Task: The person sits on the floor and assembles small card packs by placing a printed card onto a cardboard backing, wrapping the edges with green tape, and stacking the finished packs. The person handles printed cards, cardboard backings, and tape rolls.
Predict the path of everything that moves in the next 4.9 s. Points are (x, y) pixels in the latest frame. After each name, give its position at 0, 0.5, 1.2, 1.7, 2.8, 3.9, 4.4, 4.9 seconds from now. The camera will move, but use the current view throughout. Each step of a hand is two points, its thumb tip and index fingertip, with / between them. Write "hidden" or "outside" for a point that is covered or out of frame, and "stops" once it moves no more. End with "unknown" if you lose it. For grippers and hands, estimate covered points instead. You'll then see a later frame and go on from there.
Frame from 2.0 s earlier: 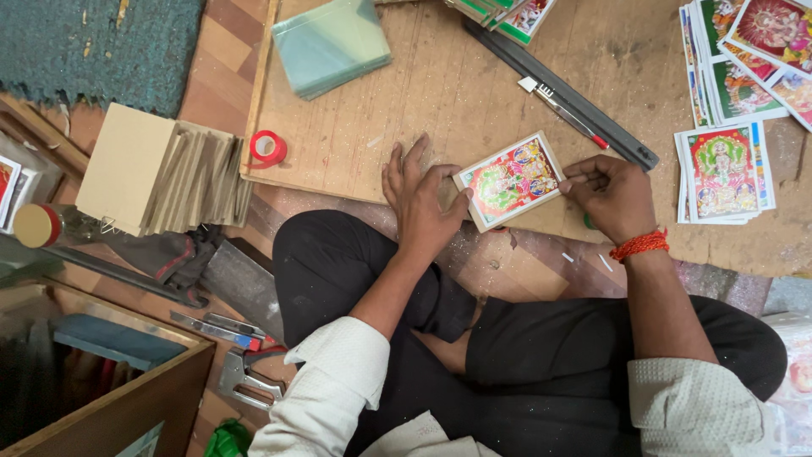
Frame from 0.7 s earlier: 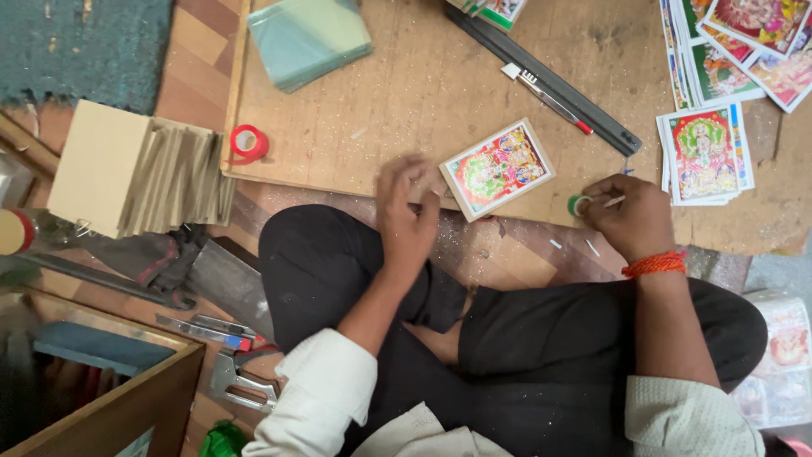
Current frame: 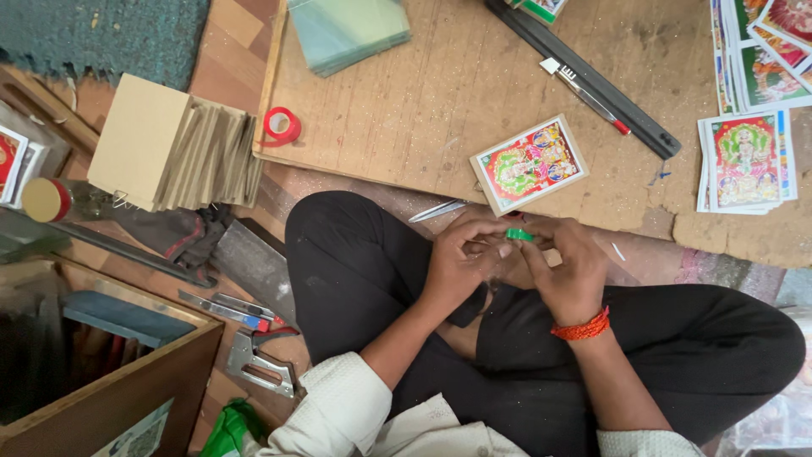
printed card pack with green-taped edges: (529, 165) (529, 165) (529, 165) (529, 165) (529, 165) (529, 165) (531, 167) (511, 175)
green tape roll: (519, 235) (514, 251) (512, 242) (512, 242) (509, 240) (508, 240) (468, 249) (585, 246)
left hand: (505, 250)/(506, 229) (484, 206)/(482, 205) (466, 169)/(466, 165) (466, 168)/(465, 166) (451, 150)/(452, 135) (475, 226)/(475, 221) (498, 153)/(524, 129) (493, 157)/(476, 122)
right hand: (521, 240)/(530, 228) (505, 251)/(513, 243) (505, 245)/(506, 227) (503, 245)/(504, 225) (502, 244)/(501, 222) (514, 238)/(514, 204) (475, 245)/(465, 234) (592, 249)/(584, 240)

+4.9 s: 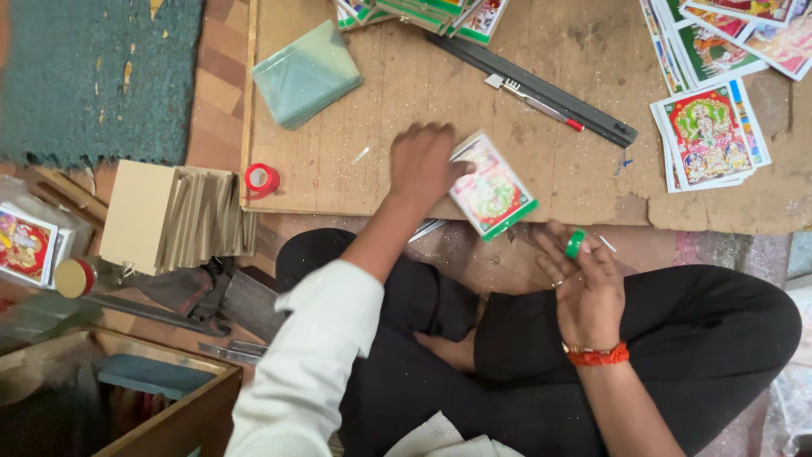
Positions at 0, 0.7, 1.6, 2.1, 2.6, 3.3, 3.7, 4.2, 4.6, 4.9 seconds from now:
printed card pack with green-taped edges: (488, 187) (517, 184) (517, 184) (517, 184) (513, 186) (519, 183) stops
green tape roll: (575, 244) (539, 236) (515, 265) (512, 263) hidden hidden hidden hidden hidden (511, 235)
left hand: (471, 172)/(449, 143) (528, 258)/(529, 242) (466, 189)/(460, 188) (466, 190)/(459, 180) (474, 244)/(464, 203) (468, 218)/(462, 188) (480, 197)/(464, 179) (489, 219)/(466, 178) (483, 208)/(460, 169) (424, 168)/(422, 156)
right hand: (583, 246)/(573, 238) (543, 244)/(549, 228) (507, 267)/(505, 249) (504, 268)/(500, 244) (526, 219)/(556, 162) (488, 251)/(487, 193) (490, 251)/(490, 191) (498, 260)/(503, 186) (506, 246)/(516, 192) (489, 250)/(528, 198)

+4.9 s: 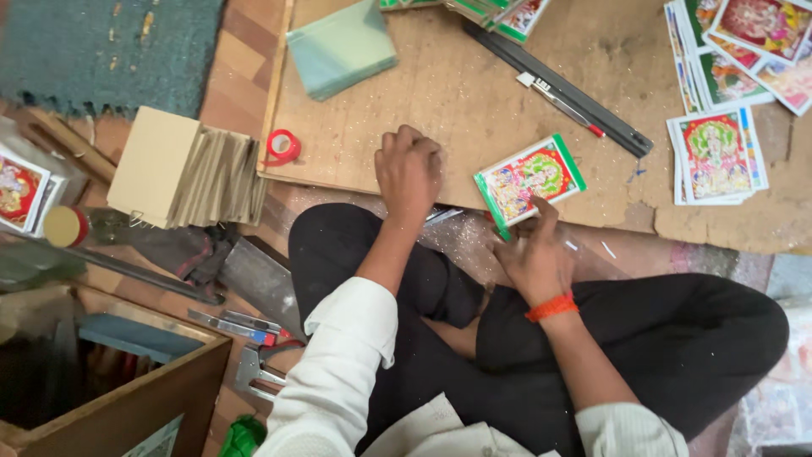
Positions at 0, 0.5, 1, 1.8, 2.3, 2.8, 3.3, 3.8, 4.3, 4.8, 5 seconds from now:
printed card pack with green-taped edges: (529, 182) (528, 181) (528, 181) (529, 182) outside outside outside outside hidden hidden hidden
green tape roll: (513, 235) (517, 236) (520, 241) (599, 214) (605, 205) stops
plain cardboard backing: (154, 166) (154, 166) (154, 166) (154, 166) (154, 166) (154, 166) (161, 147) (496, 154) (509, 172) stops
red and green printed deity card: (714, 156) (714, 156) (714, 156) (714, 156) (714, 156) (714, 156) (715, 150) (733, 142) (600, 175) (509, 173) (510, 174)
left hand: (439, 159)/(439, 147) (424, 156)/(425, 151) (485, 239)/(490, 230) (506, 228)/(506, 177) outside (294, 76)/(249, 29) (190, 175)/(146, 166) (485, 199)/(466, 164) (434, 180)/(434, 155) (469, 194)/(458, 167) (467, 193)/(458, 171)
right hand: (492, 247)/(537, 199) (502, 236)/(534, 196) (508, 254)/(528, 196) (594, 218)/(589, 200) (599, 202)/(593, 191) (667, 182)/(702, 163) (672, 187)/(718, 159) (742, 160)/(740, 162) (616, 167)/(615, 150) (536, 146)/(551, 123) (559, 171)/(564, 160)

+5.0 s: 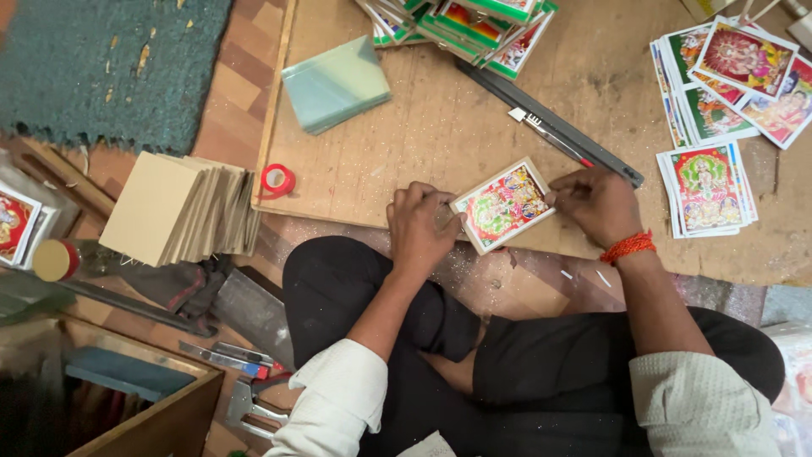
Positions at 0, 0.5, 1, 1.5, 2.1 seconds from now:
right hand: (553, 198)/(557, 187) (550, 198)/(556, 191) (547, 197)/(557, 189) (547, 197)/(554, 191) (613, 194)/(621, 178)

